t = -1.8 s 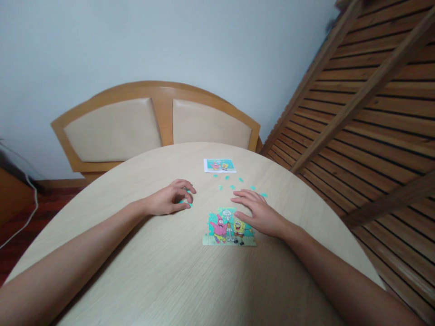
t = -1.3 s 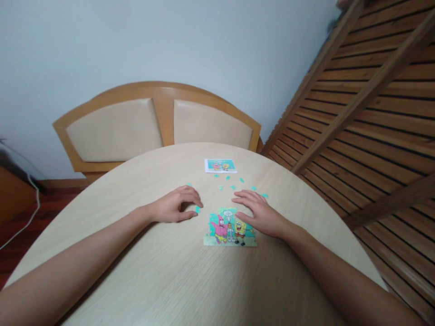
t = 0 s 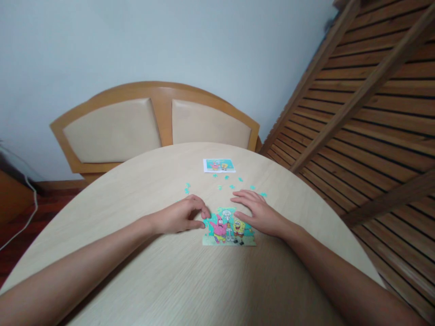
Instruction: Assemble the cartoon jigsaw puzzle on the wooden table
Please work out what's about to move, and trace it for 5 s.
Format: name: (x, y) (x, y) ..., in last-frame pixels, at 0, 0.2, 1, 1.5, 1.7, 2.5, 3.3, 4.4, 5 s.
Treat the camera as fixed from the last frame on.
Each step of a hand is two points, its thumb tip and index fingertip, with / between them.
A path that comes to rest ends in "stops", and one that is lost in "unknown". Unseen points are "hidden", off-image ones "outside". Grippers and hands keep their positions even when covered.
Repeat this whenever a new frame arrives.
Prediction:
turquoise puzzle piece: (188, 186) (188, 186) (188, 186) (188, 187) (193, 189) (203, 192) stops
turquoise puzzle piece: hidden hidden hidden hidden hidden (260, 196) (259, 194) (247, 199) (245, 202)
left hand: (205, 227)/(208, 220) (207, 227)/(208, 220) (206, 232)/(209, 230) (190, 192)/(189, 186) (191, 193)/(193, 191) (186, 198)/(183, 197) (206, 213)/(213, 209) (221, 252)/(223, 245) (219, 251)/(221, 244)
right hand: (234, 214)/(230, 201) (234, 214)/(229, 201) (231, 230)/(223, 210) unknown

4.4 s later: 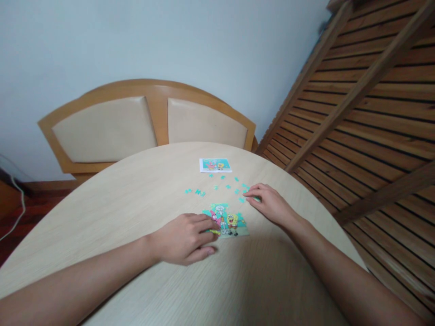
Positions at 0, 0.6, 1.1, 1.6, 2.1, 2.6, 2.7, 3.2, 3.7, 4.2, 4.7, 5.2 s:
left hand: (216, 253)/(218, 245) (214, 252)/(217, 245) (213, 264)/(216, 259) (222, 282)/(229, 253) (222, 279)/(229, 251) (222, 280)/(228, 252) (222, 280)/(228, 251) (222, 279)/(228, 252) (223, 281)/(225, 257) (222, 276)/(228, 253) (203, 211)/(211, 204) (192, 199)/(198, 197)
right hand: (247, 198)/(243, 197) (253, 204)/(244, 203) (253, 212)/(249, 211) (252, 221)/(247, 216) (250, 227)/(246, 224) (245, 228)/(244, 227) (245, 228)/(245, 230) (251, 200)/(249, 202) (244, 204)/(237, 201) (247, 206)/(243, 205) stops

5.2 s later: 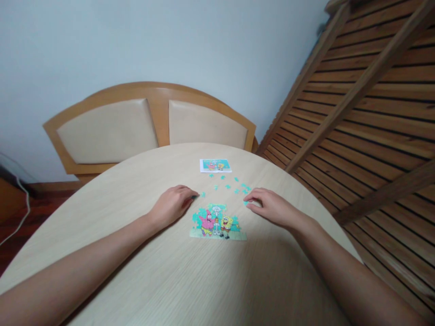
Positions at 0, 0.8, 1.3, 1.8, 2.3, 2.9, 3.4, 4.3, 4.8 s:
partly assembled cartoon jigsaw puzzle: (217, 224) (223, 220) (225, 217) (225, 218) (225, 218) (225, 219) (225, 218) (223, 220) (222, 222)
turquoise puzzle piece: (197, 195) (195, 202) (206, 214) (208, 216) (209, 217) hidden hidden hidden hidden
turquoise puzzle piece: (189, 191) (189, 191) (189, 191) (189, 191) (189, 191) (189, 191) (189, 191) (192, 193) (208, 203)
left hand: (193, 198)/(198, 196) (195, 201)/(200, 200) (207, 217)/(207, 216) (209, 219)/(209, 218) (207, 217)/(208, 217) (204, 228)/(210, 231) (199, 212)/(204, 214) (189, 194)/(193, 190) (204, 207)/(208, 200)
right hand: (248, 204)/(244, 203) (227, 240)/(214, 221) (230, 234)/(218, 219) (229, 234)/(218, 219) (229, 234)/(218, 219) (230, 235)/(217, 220) (230, 235)/(217, 220) (229, 239)/(215, 222) (216, 225)/(213, 210)

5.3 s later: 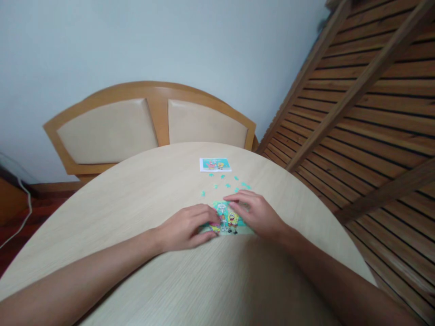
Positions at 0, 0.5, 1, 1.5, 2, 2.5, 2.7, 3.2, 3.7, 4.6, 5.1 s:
turquoise puzzle piece: (225, 199) (239, 196) (233, 206) (232, 206) (232, 207) hidden hidden hidden hidden hidden hidden
left hand: (216, 236)/(222, 224) (214, 250)/(225, 238) (214, 251)/(224, 239) (215, 250)/(225, 239) (215, 250)/(225, 239) (214, 250)/(224, 239) (215, 250)/(224, 239) (214, 252)/(223, 240) stops
right hand: (230, 203)/(223, 201) (238, 199)/(237, 198) (232, 207)/(232, 206) (233, 207)/(232, 207) (233, 208)/(232, 208) (244, 198)/(242, 199) (248, 198)/(245, 200) (252, 198)/(249, 200) (247, 203)/(245, 202) (248, 208)/(247, 206) (241, 207)/(239, 208)

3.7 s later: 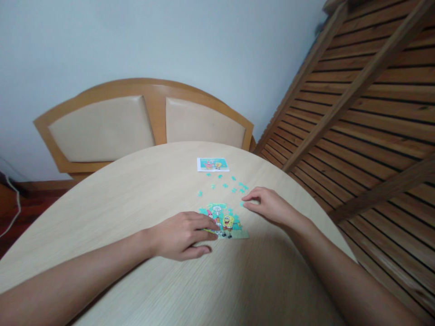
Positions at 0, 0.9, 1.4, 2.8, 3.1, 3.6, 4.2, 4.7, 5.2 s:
turquoise puzzle piece: (243, 204) (244, 206) (237, 208) (230, 206) (230, 208) hidden hidden hidden hidden
right hand: (244, 203)/(241, 202) (245, 208)/(244, 206) (237, 207)/(235, 208) (231, 206)/(229, 207) (233, 202)/(229, 202) (229, 202)/(222, 191) (243, 195)/(242, 182) (242, 198)/(238, 183) (249, 197)/(242, 195)

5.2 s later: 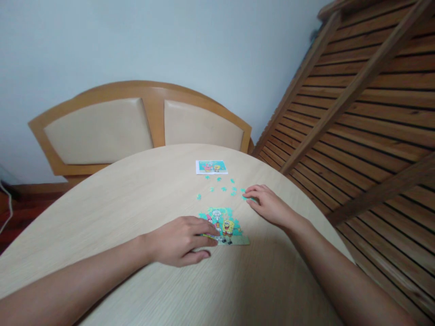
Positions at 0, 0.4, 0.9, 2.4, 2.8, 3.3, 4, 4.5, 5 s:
turquoise puzzle piece: (245, 197) (247, 212) (246, 210) (245, 214) (244, 216) (232, 209) (226, 212) stops
right hand: (247, 200)/(241, 198) (247, 205)/(248, 209) (246, 213)/(245, 209) (247, 217)/(244, 213) (247, 218)/(238, 214) (229, 211)/(228, 211) (225, 214)/(225, 216) (229, 215)/(226, 218) (258, 194)/(256, 195)

